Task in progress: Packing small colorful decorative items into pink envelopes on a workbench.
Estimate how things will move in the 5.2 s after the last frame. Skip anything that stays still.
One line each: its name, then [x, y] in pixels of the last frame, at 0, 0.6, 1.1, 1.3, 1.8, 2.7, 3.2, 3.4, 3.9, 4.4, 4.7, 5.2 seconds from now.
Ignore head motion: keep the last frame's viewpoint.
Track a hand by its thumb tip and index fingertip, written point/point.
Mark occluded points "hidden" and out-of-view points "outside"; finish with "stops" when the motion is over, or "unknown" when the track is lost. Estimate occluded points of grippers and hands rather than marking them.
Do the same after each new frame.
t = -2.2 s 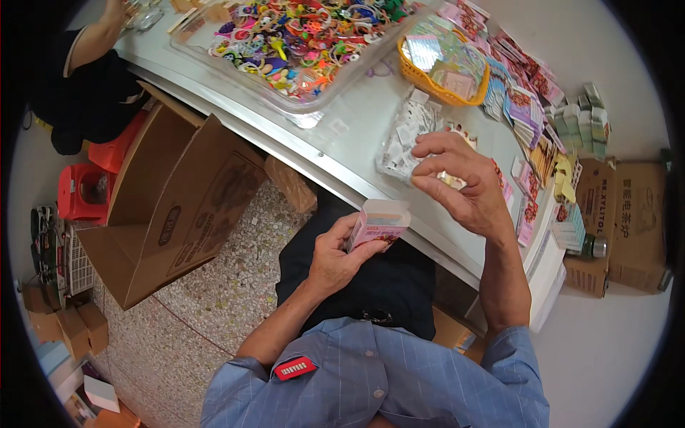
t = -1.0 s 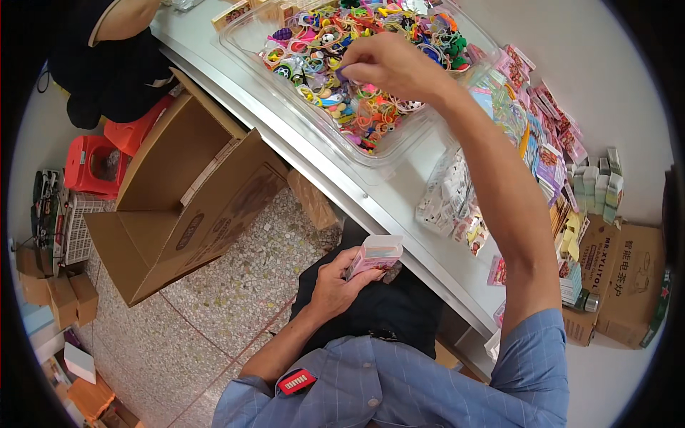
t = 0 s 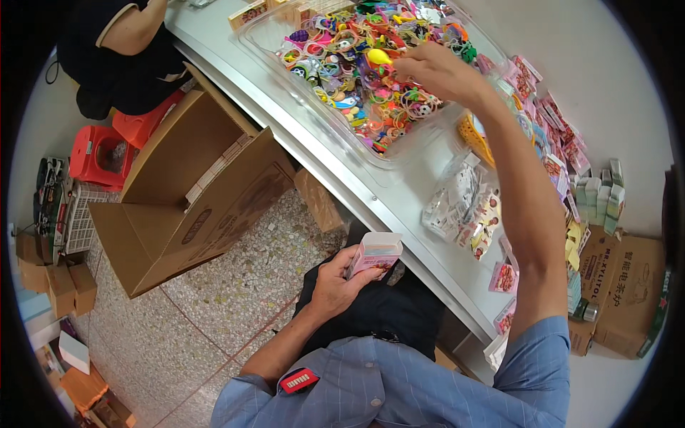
small pink carton: [375, 256] [406, 277] [407, 298] [413, 294] [412, 299] [411, 299] [409, 314] [409, 310] [402, 317] [393, 323] stops
yellow hair tie: [380, 57] [431, 276] [414, 298] [410, 289] hidden hidden hidden hidden hidden hidden hidden hidden
purple trinket: hidden hidden hidden hidden [428, 307] [407, 293] [401, 300] [399, 302] [394, 309] hidden hidden hidden
left hand: [376, 273]/[372, 248] [401, 290]/[398, 262] [405, 309]/[405, 283] [406, 308]/[406, 281] [412, 313]/[414, 287] [403, 310]/[404, 290] [402, 319]/[401, 302] [399, 318]/[400, 301] [393, 317]/[399, 305] [385, 306]/[390, 301] [384, 312]/[389, 305] [387, 313]/[392, 306]
right hand: [397, 70]/[411, 78] [462, 284]/[473, 279] [437, 312]/[425, 298] [452, 310]/[441, 288] [439, 309]/[439, 291] [430, 322]/[439, 299] [405, 335]/[410, 314] [433, 326]/[439, 310] [407, 310]/[405, 301] [399, 311]/[396, 303] stops

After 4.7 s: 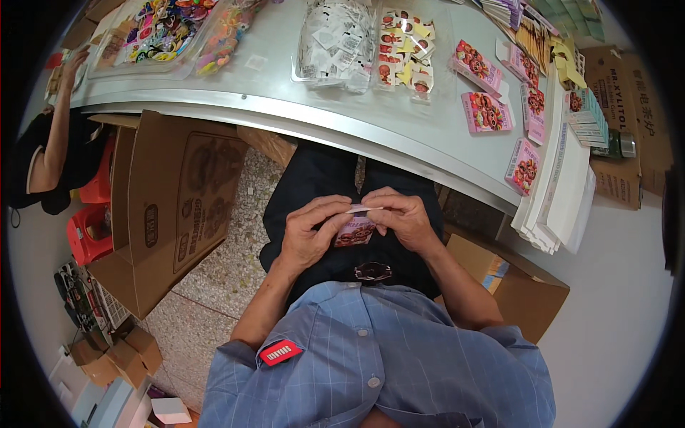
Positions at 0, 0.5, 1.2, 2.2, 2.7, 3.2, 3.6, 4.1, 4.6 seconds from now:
small pink carton: [355, 227] [356, 226] [353, 222] [533, 155] stops
small pink carton: [477, 66] [477, 66] [477, 66] [477, 66] [479, 86] [312, 156] [304, 147] [312, 146] [348, 157]
pale pink card: outside outside outside outside outside outside outside outside [352, 122]
left hand: [345, 218]/[346, 206] [347, 216]/[350, 206] [335, 220]/[334, 209] [409, 208]/[406, 193] [376, 175]/[345, 130] [301, 156]/[299, 138] [290, 146]/[289, 130] [311, 154]/[302, 133] [347, 175]/[336, 144]
right hand: [374, 214]/[365, 206] [372, 211]/[362, 204] [358, 234]/[356, 198] [488, 86]/[511, 70] [512, 103]/[511, 77] outside outside outside [381, 115]/[386, 105]

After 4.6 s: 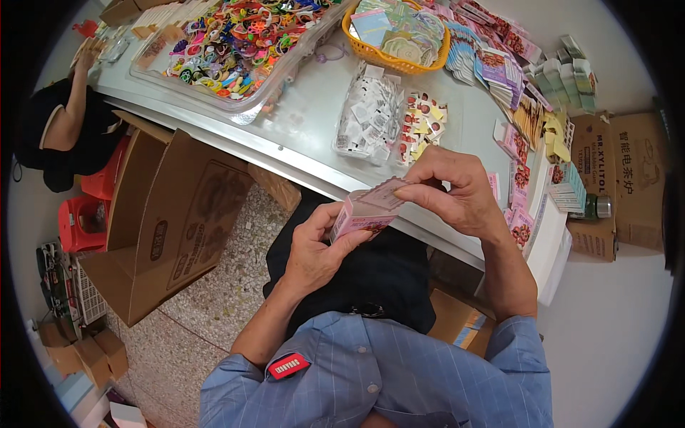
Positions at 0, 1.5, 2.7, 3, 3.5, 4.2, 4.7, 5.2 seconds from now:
small pink carton: [362, 217] [363, 231] [355, 224] [356, 225] [354, 217] [348, 220] [330, 215] [313, 210]
left hand: [364, 234]/[357, 207] [362, 246]/[357, 222] [354, 240]/[348, 216] [355, 240]/[349, 217] [353, 234]/[347, 208] [347, 237]/[342, 213] unknown
right hand: [403, 194]/[407, 187] [426, 125]/[428, 120] [385, 130]/[391, 117] [392, 122]/[394, 118] [387, 191]/[384, 183] [306, 61]/[300, 44] [244, 77]/[240, 76] [248, 40]/[251, 40]

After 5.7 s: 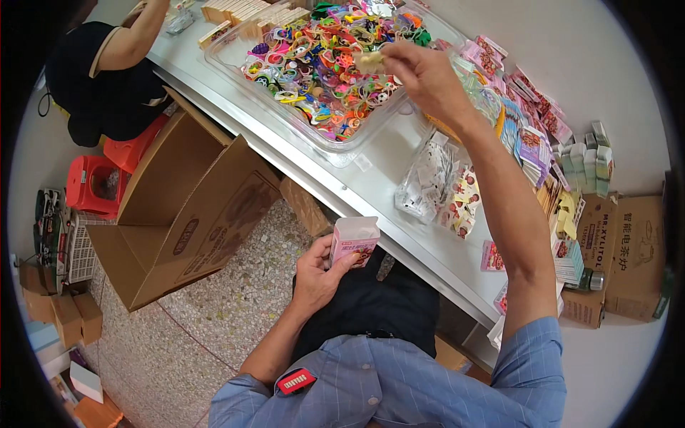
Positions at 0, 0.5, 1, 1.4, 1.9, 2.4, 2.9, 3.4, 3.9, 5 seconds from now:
small pink carton: [354, 242] [357, 247] [349, 241] [351, 238] [347, 236] [345, 238] [344, 231] [387, 251] [399, 279] [409, 315]
flower hair clip on cream card: [370, 62] [318, 100] [317, 94] [311, 98] [308, 100] [303, 100] [348, 55] [411, 250] [422, 286] [402, 325]
left hand: [353, 256]/[349, 236] [355, 260]/[351, 240] [350, 254]/[345, 235] [351, 251]/[345, 232] [346, 251]/[340, 232] [344, 252]/[338, 234] [344, 246]/[338, 225] [383, 267]/[382, 239] [399, 295]/[400, 270] [400, 330]/[406, 315]
right hand: [391, 58]/[387, 53] [356, 79]/[349, 69] [340, 88]/[339, 89] [321, 82]/[330, 81] [317, 110]/[333, 102] [307, 111]/[322, 109] [353, 49]/[360, 50] [428, 250]/[431, 245] [432, 289]/[433, 283] [446, 333]/[452, 326]

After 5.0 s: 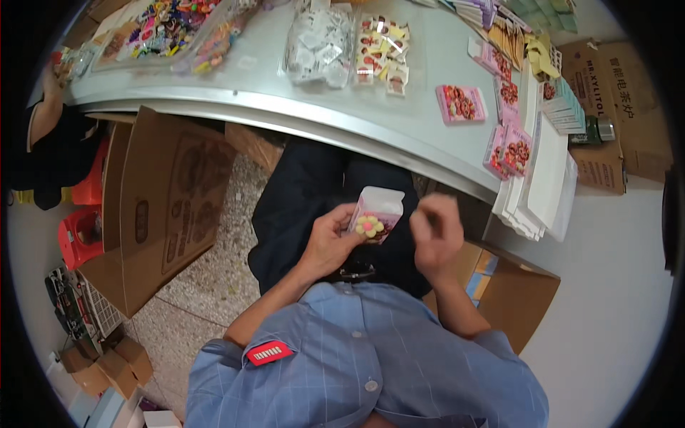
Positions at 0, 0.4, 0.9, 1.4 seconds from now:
small pink carton: [377, 213] [372, 202] [363, 208] [359, 216]
flower hair clip on cream card: [369, 226] [364, 216] [372, 210] hidden
left hand: [371, 234]/[375, 214] [366, 222]/[367, 202] [368, 223]/[368, 204] [363, 227]/[360, 207]
right hand: [424, 219]/[428, 206] [369, 221]/[372, 207] [382, 215]/[383, 206] [369, 234]/[365, 220]

